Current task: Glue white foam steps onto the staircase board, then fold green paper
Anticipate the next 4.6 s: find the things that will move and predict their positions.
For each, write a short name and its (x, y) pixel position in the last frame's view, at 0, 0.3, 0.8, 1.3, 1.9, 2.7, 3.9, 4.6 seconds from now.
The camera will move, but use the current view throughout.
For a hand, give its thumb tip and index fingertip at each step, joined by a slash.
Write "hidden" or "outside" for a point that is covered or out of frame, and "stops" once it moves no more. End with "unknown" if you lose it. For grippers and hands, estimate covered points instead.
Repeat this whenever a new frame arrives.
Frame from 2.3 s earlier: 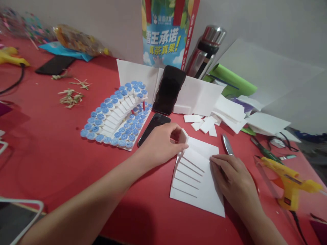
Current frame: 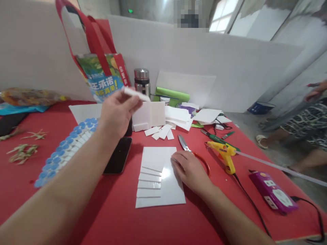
white foam step piece: (137, 94) (139, 134) (133, 135) (130, 133) (141, 140) (145, 147) (145, 147) (143, 144)
yellow hot glue gun: (224, 152) (224, 152) (225, 151) (228, 137) (177, 141) (174, 145) (173, 146) (170, 149)
left hand: (143, 97)/(135, 94) (138, 134)/(139, 129) (133, 135)/(135, 130) (130, 133)/(131, 129) (139, 139)/(144, 134) (143, 146)/(148, 139) (142, 145)/(148, 139) (140, 143)/(144, 137)
right hand: (176, 160)/(172, 161) (209, 169)/(210, 174) (217, 156)/(223, 162) (216, 139)/(213, 137) (172, 145)/(169, 154) (166, 151)/(167, 163) (166, 152)/(169, 166) (162, 156)/(167, 169)

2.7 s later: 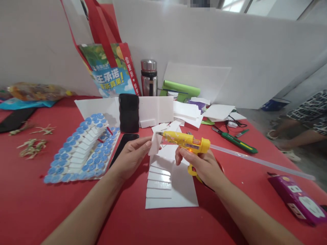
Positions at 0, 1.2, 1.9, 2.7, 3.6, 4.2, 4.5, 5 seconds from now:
white foam step piece: (155, 144) (155, 144) (153, 140) (148, 136) (154, 143) stops
yellow hot glue gun: (189, 144) (188, 144) (183, 148) (179, 152) (191, 144) (191, 144) (190, 144) (187, 146)
left hand: (152, 143)/(157, 136) (152, 142)/(157, 135) (150, 140)/(153, 133) (147, 138)/(150, 130) (151, 143)/(155, 137) (152, 144)/(158, 138) (152, 143)/(157, 139) (151, 143)/(155, 137)
right hand: (180, 150)/(180, 163) (179, 151)/(182, 166) (174, 155)/(179, 169) (170, 160)/(180, 176) (181, 150)/(178, 160) (179, 152)/(186, 167) (179, 152)/(186, 167) (177, 154)/(182, 169)

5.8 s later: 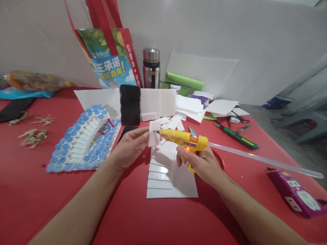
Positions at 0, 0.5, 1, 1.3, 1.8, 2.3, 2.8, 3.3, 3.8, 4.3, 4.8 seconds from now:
white foam step piece: (154, 133) (151, 131) (149, 128) (147, 128) (142, 124) (150, 127) (159, 132) (167, 145) (171, 146) (166, 146) (165, 149)
yellow hot glue gun: (187, 141) (183, 144) (181, 146) (180, 147) (198, 136) (242, 146) (240, 146) (239, 149) stops
left hand: (152, 134)/(155, 128) (149, 131)/(151, 126) (147, 128)/(150, 124) (146, 128)/(149, 122) (140, 123)/(142, 119) (147, 128)/(150, 121) (156, 137)/(156, 127) (167, 152)/(172, 134) (166, 153)/(174, 139) (155, 140)/(153, 144) (157, 143)/(149, 155)
right hand: (177, 148)/(182, 165) (174, 151)/(178, 167) (171, 154)/(178, 171) (170, 155)/(177, 171) (187, 145)/(182, 151) (229, 146)/(227, 148) (230, 148)/(230, 149) (214, 173)/(213, 150) (177, 154)/(176, 145) (177, 154)/(179, 149) (175, 157)/(178, 152)

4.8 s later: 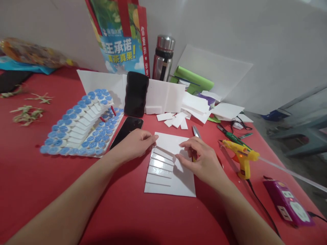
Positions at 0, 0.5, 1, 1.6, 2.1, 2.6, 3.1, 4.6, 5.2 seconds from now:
left hand: (160, 137)/(150, 149) (162, 139)/(150, 151) (163, 140)/(152, 150) (164, 143)/(151, 151) (164, 142)/(151, 151) (163, 142)/(153, 150) (162, 142)/(153, 149) (167, 148)/(155, 149) (163, 137)/(153, 148)
right hand: (178, 154)/(181, 149) (178, 154)/(180, 149) (177, 155)/(180, 149) (177, 155)/(180, 150) (179, 150)/(184, 149) (175, 149)/(184, 158) (175, 150)/(184, 160) (175, 149)/(184, 159) (176, 147)/(184, 161)

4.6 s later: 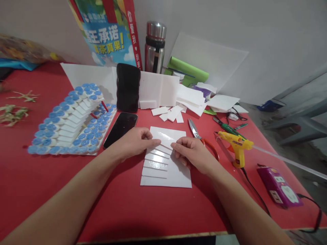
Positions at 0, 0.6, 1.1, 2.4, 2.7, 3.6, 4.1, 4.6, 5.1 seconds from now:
white foam step piece: (148, 104) (148, 104) (148, 104) (148, 104) (148, 104) (148, 104) (156, 103) (151, 103) (159, 107)
left hand: (162, 142)/(149, 144) (157, 132)/(147, 143) (156, 133)/(148, 142) (150, 121)/(144, 128) (136, 109)/(128, 116) (140, 104)/(143, 104) (162, 107)/(164, 103) (147, 104)/(150, 104) (165, 104)/(157, 103)
right hand: (169, 143)/(178, 152) (170, 141)/(179, 154) (170, 143)/(178, 153) (184, 129)/(182, 140) (189, 126)/(185, 136) (201, 121)/(197, 128) (199, 122)/(195, 128) (199, 123)/(194, 128) (201, 120)/(195, 129)

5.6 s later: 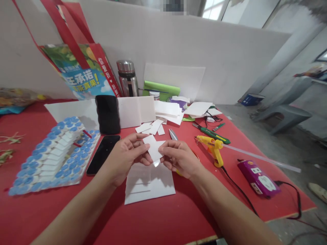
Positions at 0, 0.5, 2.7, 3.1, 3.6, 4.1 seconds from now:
yellow hot glue gun: (213, 146) (213, 146) (221, 141) (174, 133) (165, 149) (163, 150)
white foam step piece: (153, 149) (152, 156) (112, 136) (115, 137) (122, 140) (124, 142)
left hand: (155, 145)/(151, 138) (154, 151)/(158, 145) (96, 134)/(124, 133) (107, 140)/(125, 131) (118, 146)/(132, 132) (119, 148)/(133, 136)
right hand: (159, 148)/(163, 154) (157, 146)/(163, 154) (209, 144)/(211, 149) (164, 141)/(161, 151) (157, 155)/(155, 169) (154, 158)/(156, 174)

